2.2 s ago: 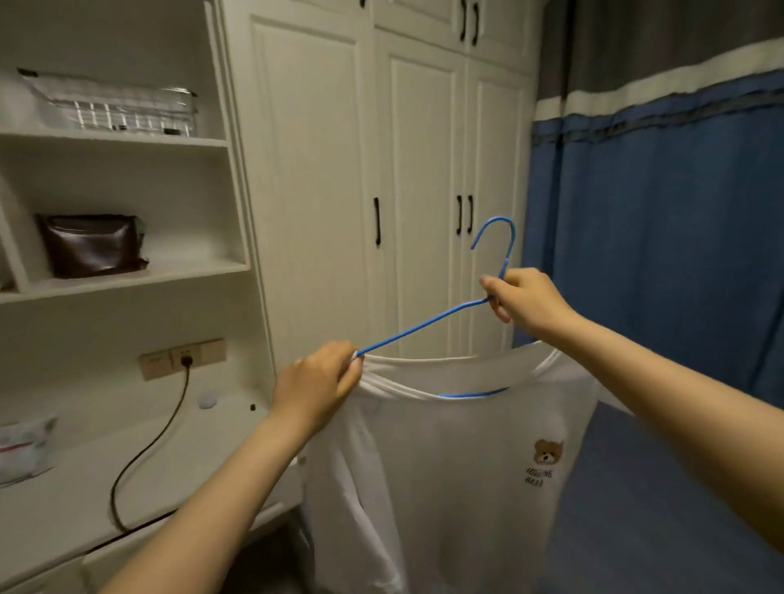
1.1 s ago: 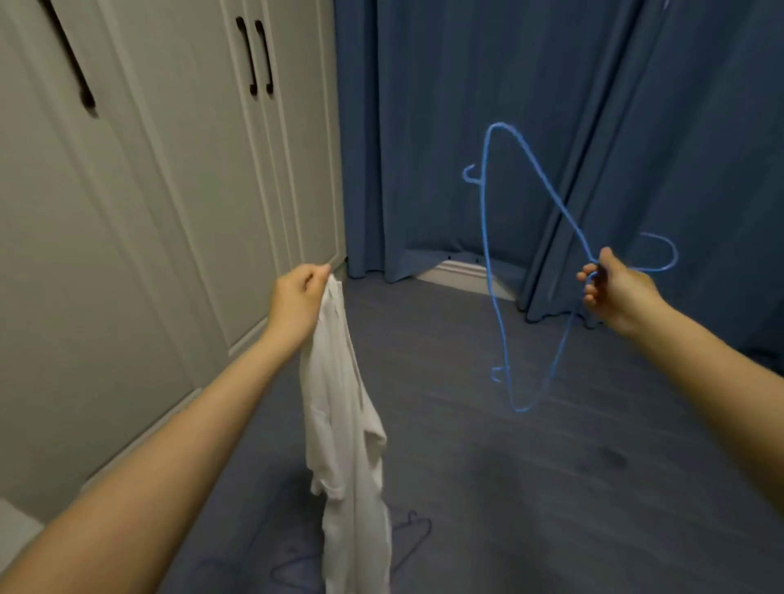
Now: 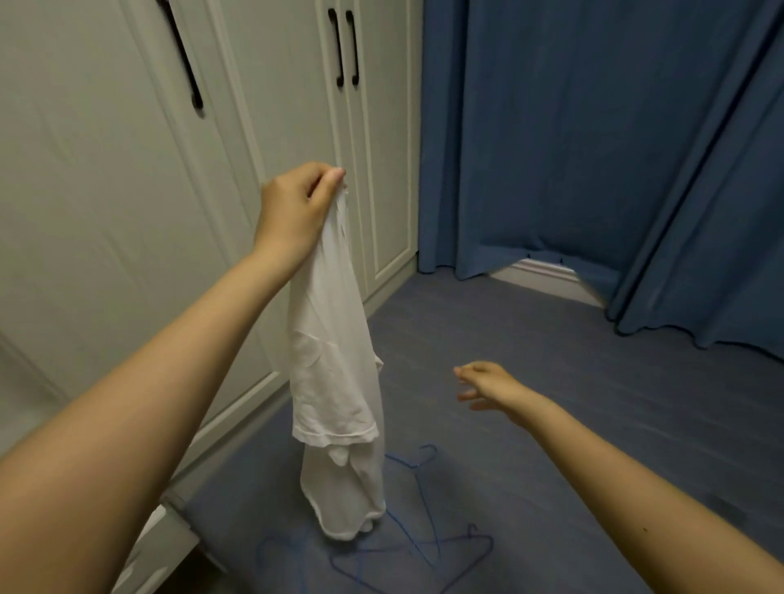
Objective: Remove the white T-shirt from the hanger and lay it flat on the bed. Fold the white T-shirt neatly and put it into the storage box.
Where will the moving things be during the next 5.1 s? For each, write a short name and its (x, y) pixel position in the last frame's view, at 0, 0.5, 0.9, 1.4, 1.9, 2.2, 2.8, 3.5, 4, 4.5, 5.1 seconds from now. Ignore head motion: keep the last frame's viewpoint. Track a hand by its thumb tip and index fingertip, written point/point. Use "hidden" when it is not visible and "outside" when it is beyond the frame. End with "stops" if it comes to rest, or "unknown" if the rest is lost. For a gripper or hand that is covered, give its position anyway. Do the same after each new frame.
white T-shirt with bear print: (337, 367) outside hidden hidden hidden hidden hidden outside outside outside outside
left hand: (334, 169)/(336, 189) outside unknown
right hand: (455, 368)/(454, 378) outside/(771, 246) outside unknown

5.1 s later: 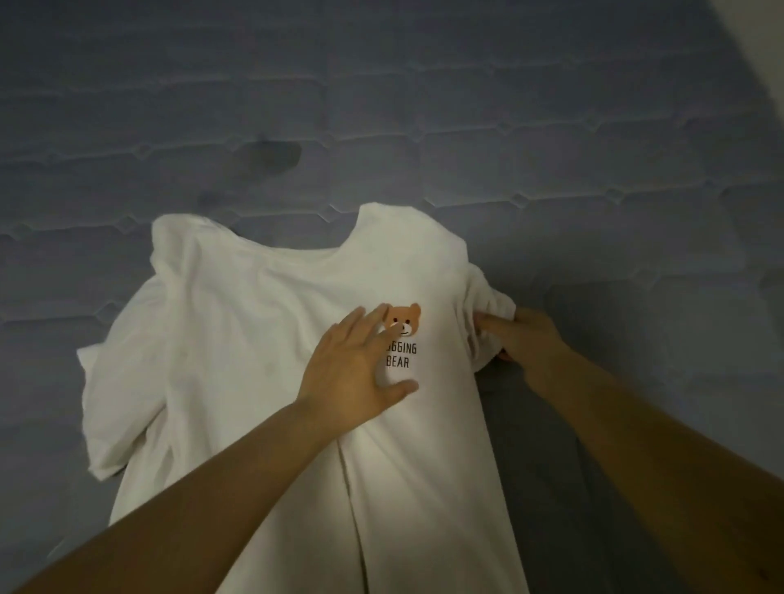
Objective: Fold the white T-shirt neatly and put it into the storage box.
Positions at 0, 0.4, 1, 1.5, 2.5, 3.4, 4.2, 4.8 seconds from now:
white T-shirt with bear print: (312, 423) (336, 405) (347, 395) (348, 398) (345, 413) (430, 381) (436, 382) (445, 387)
left hand: (422, 383)/(404, 321) (465, 383)/(446, 304) (466, 384)/(446, 306) (467, 384)/(445, 307) (472, 373)/(447, 304) (596, 291)/(610, 271) (529, 294)/(580, 321) (558, 296)/(557, 292)
right hand: (472, 313)/(484, 312) (613, 277)/(619, 276) (617, 309)/(620, 301) (615, 301)/(613, 292) (612, 287)/(626, 293) (619, 384)/(620, 381) (567, 415)/(560, 411) (646, 399)/(614, 370)

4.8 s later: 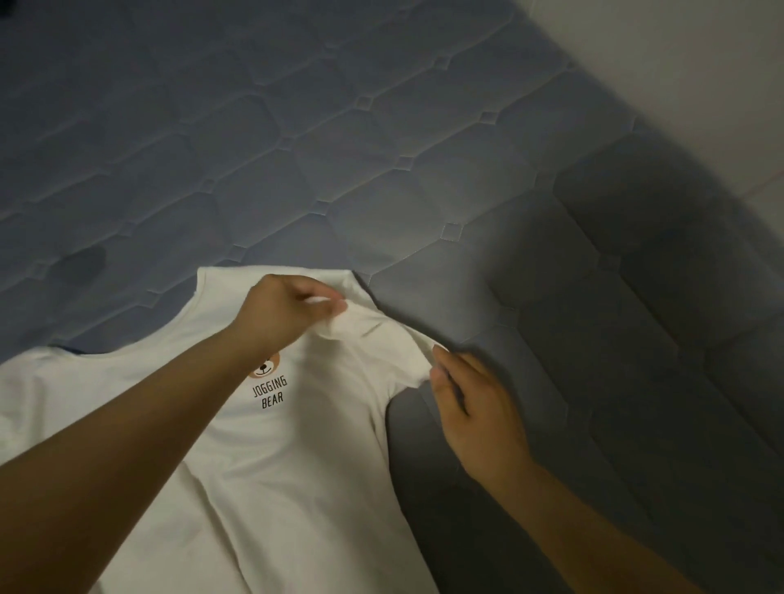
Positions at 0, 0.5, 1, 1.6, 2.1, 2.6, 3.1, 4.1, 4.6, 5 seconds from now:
white T-shirt with bear print: (233, 447) (259, 452) (234, 451) (210, 488) (170, 519) (134, 534) (60, 583) outside (66, 587) (131, 541)
left hand: (343, 300)/(343, 295) (414, 228)/(398, 200) (362, 329)/(376, 289) (327, 377)/(289, 314) (110, 437)/(86, 399) outside outside outside outside (85, 543)/(82, 499)
right hand: (435, 368)/(429, 342) (462, 367)/(461, 373) (435, 335)/(448, 338) (375, 297)/(398, 280) (155, 433)/(192, 376) (60, 469)/(72, 442) outside outside outside unknown

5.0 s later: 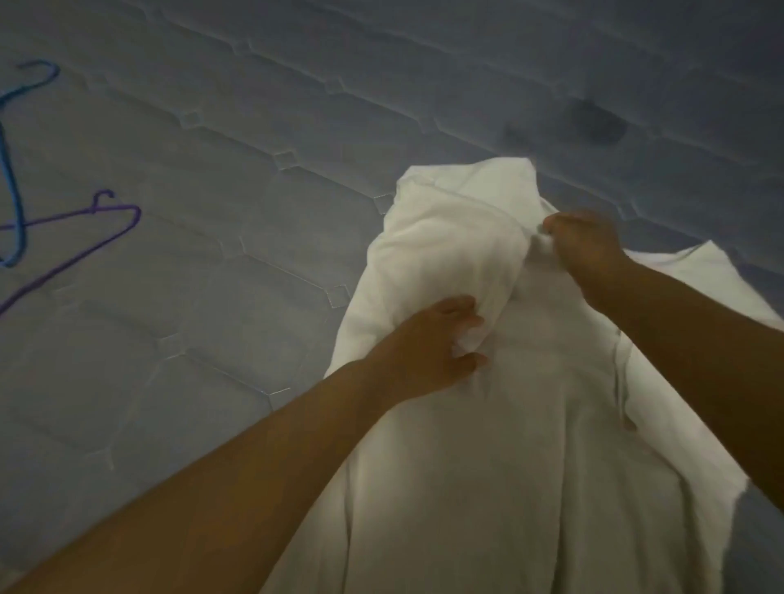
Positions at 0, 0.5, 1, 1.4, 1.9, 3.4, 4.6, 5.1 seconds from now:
white T-shirt with bear print: (521, 398) (533, 412) (530, 402) (512, 394) (537, 437) (488, 584) outside outside
left hand: (484, 358)/(481, 313) (494, 362)/(486, 316) (473, 233)/(484, 224) (456, 247)/(477, 180) (459, 234)/(466, 229) outside outside outside

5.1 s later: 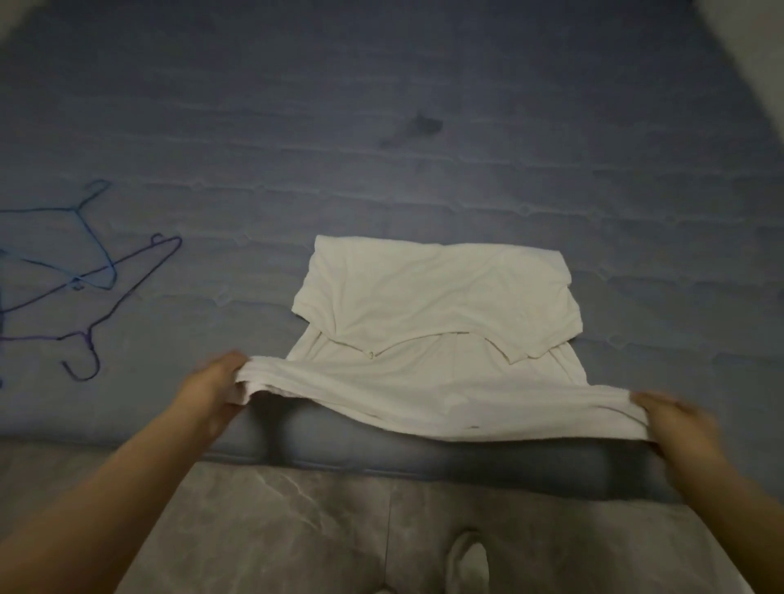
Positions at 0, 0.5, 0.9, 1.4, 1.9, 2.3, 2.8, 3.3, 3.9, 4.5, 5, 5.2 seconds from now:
white T-shirt with bear print: (439, 343) (450, 280) (446, 284) (442, 285) (431, 292) (437, 280) (440, 286) (445, 235) (433, 36) (413, 258) stops
left hand: (247, 356)/(249, 357) (286, 234)/(299, 222) (309, 237)/(297, 239) (310, 297)/(307, 306) (270, 297)/(264, 304) (372, 257)/(362, 244) (435, 266)/(433, 250) (432, 197)/(431, 192) (385, 94)/(395, 78) (376, 278)/(373, 284) (381, 248)/(365, 254) (389, 226)/(351, 238)
right hand: (631, 395)/(634, 402) (611, 250)/(608, 257) (574, 256)/(577, 258) (464, 319)/(468, 281) (524, 365)/(506, 289) (481, 330)/(486, 363) (427, 318)/(432, 322) (470, 254)/(472, 260) (501, 80)/(502, 72) (466, 284)/(464, 287) (442, 223)/(456, 240) (442, 215)/(454, 232)

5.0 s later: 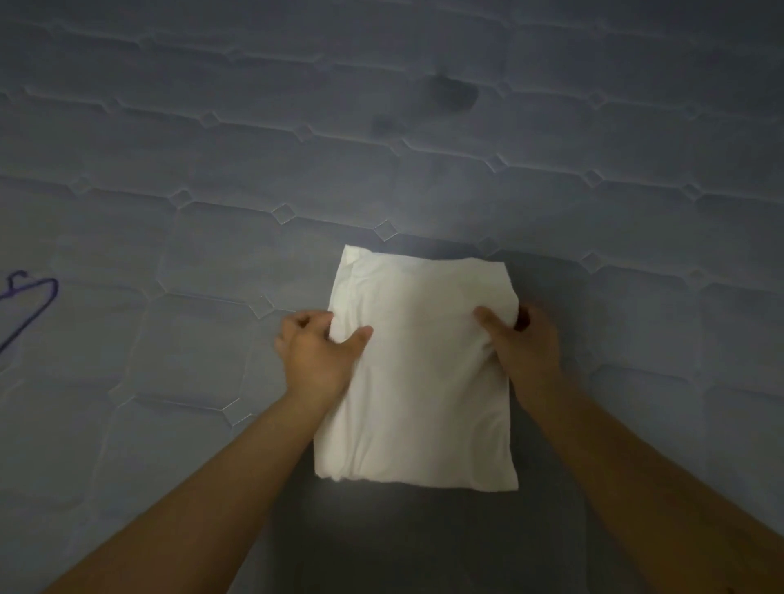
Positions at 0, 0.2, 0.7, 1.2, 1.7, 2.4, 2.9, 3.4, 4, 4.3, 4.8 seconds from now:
white T-shirt with bear print: (419, 370) (417, 371) (343, 40) hidden hidden hidden hidden hidden hidden hidden outside
left hand: (368, 327)/(344, 332) (382, 301)/(324, 296) (214, 8)/outside unknown
right hand: (470, 301)/(487, 317) (470, 288)/(485, 300) (445, 30)/(449, 22) unknown

